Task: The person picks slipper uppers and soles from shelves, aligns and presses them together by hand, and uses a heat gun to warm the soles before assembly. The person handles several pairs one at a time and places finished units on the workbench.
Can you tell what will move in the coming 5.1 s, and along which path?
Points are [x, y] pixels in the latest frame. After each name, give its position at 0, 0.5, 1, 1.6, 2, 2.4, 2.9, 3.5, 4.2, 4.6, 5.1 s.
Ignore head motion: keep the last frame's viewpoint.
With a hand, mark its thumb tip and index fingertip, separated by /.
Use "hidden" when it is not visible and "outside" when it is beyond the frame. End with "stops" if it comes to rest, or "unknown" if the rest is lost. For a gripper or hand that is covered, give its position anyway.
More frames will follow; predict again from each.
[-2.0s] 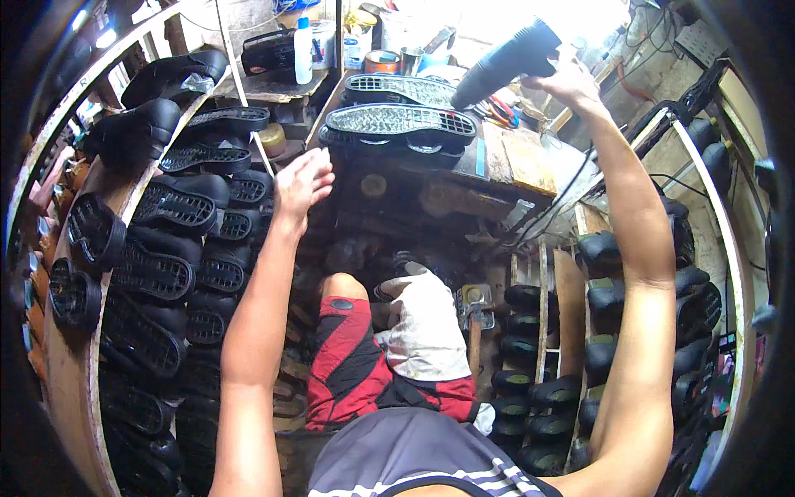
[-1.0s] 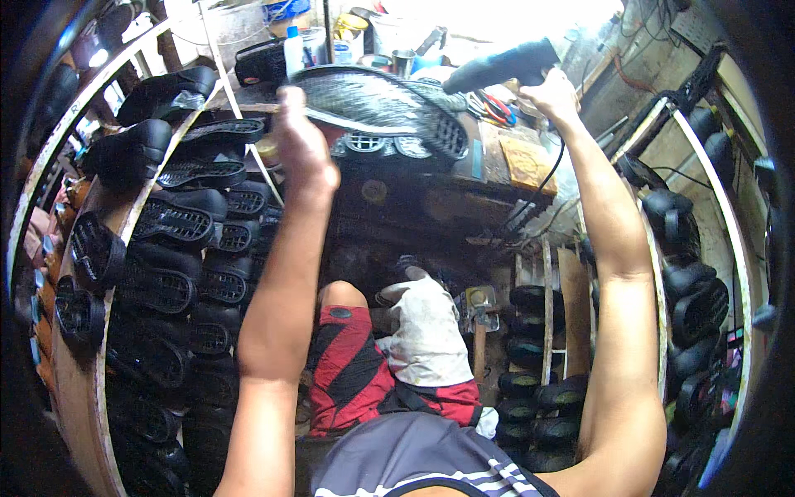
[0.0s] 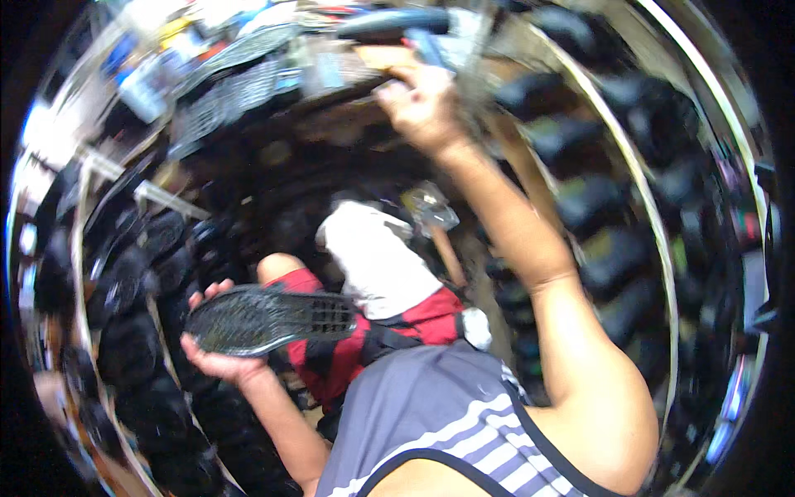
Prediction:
black rubber sole: [271, 319] [287, 307] [307, 295] [289, 299] [300, 276] [278, 278] [276, 283] [290, 280] [303, 266] [296, 275] [301, 276]
black shoe upper on green last: hidden [638, 378] [638, 378] [635, 375] [531, 399] [423, 231] [404, 235] [406, 216] [389, 256] [364, 281] [362, 279]
left hand: [183, 335]/[197, 288] [183, 300]/[208, 252] [197, 270]/[233, 226] [194, 277]/[222, 230] [209, 249]/[244, 210] [183, 281]/[214, 232] [181, 295]/[210, 244] [209, 267]/[242, 224] [236, 244]/[262, 210] [251, 244]/[276, 215] [259, 245]/[284, 215]
right hand: [389, 103]/[400, 80] [464, 274]/[470, 266] [511, 345]/[517, 344] [646, 352]/[635, 356] [563, 378]/[538, 372] [438, 233]/[422, 224] [415, 272]/[423, 217] [413, 266]/[438, 200] [423, 310]/[405, 235] [409, 333]/[393, 254] [404, 330]/[391, 254]

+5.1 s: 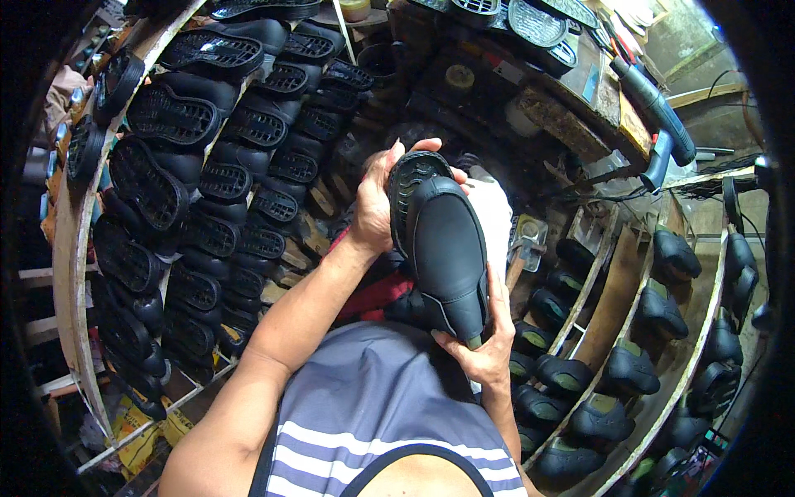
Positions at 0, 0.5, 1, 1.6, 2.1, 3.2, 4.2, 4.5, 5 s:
black rubber sole: [401, 209] [402, 216] [402, 220] [402, 220] [405, 220] [428, 181] [396, 236] [414, 231] [453, 287]
black shoe upper on green last: [450, 261] [446, 254] [446, 255] [446, 255] [444, 253] [417, 269] [449, 249] [472, 235] [441, 225]
left hand: [387, 143]/[436, 141] [393, 147]/[444, 146] [395, 149]/[448, 150] [401, 148]/[454, 150] [403, 149]/[454, 149] [352, 153]/[411, 144] [443, 186]/[436, 125] [432, 213]/[438, 103] [423, 309]/[406, 231]
right hand: [438, 332]/[491, 263] [433, 331]/[488, 260] [433, 331]/[488, 258] [432, 332]/[486, 258] [432, 332]/[485, 259] [429, 356]/[476, 268] [461, 330]/[470, 241] [503, 291]/[478, 228] [534, 308]/[520, 241]

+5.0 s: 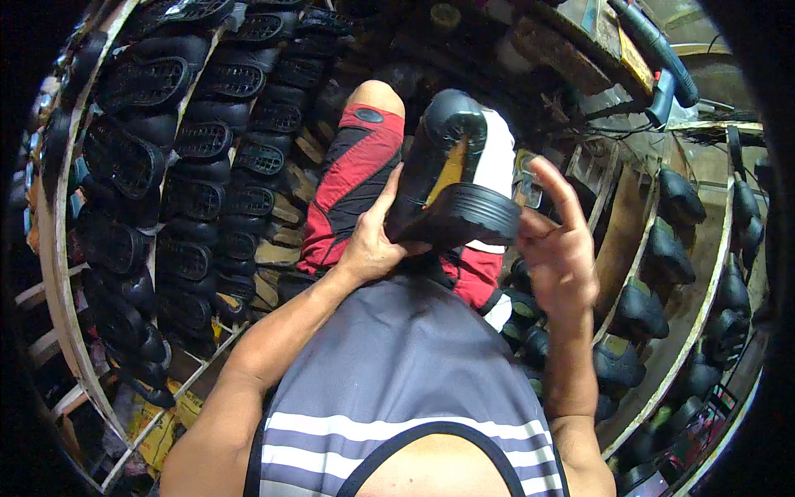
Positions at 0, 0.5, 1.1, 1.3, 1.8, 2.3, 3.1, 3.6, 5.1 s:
black rubber sole: [457, 221] [442, 184] [446, 172] [446, 171] [443, 170] [441, 176] [467, 261] [452, 167] [436, 206]
black shoe upper on green last: [440, 155] [448, 122] [449, 118] [450, 117] [446, 119] [445, 123] [404, 196] [422, 166] [410, 179]
left hand: [427, 247]/[402, 164] [411, 163]/[415, 144] [447, 162]/[430, 140] [445, 162]/[427, 142] [442, 154]/[420, 140] [438, 168]/[429, 128] [320, 111]/[403, 115] [419, 145]/[435, 153] [399, 207]/[410, 146]
right hand: [555, 234]/[530, 165] [449, 186]/[475, 138] [443, 174]/[473, 138] [444, 171]/[474, 137] [441, 170]/[469, 139] [439, 172]/[470, 135] [539, 218]/[546, 108] [484, 141]/[433, 139] [526, 107]/[465, 97]

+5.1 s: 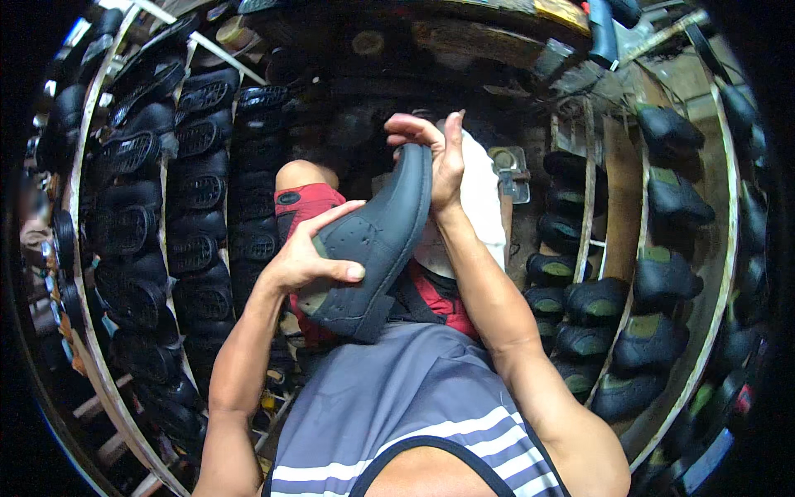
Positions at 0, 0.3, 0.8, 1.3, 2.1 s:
black rubber sole: [400, 258] [389, 284] [460, 266] [405, 223] [384, 207]
black shoe upper on green last: [366, 242] [356, 269] [385, 249] [378, 207] [395, 245]
left hand: [360, 276]/[361, 205] [332, 312]/[357, 224] [331, 268]/[306, 166] [387, 202]/[376, 182] [359, 251]/[294, 168]
right hand: [456, 118]/[394, 134] [468, 113]/[411, 183] [426, 121]/[358, 155] [408, 164]/[389, 165] [493, 151]/[508, 133]

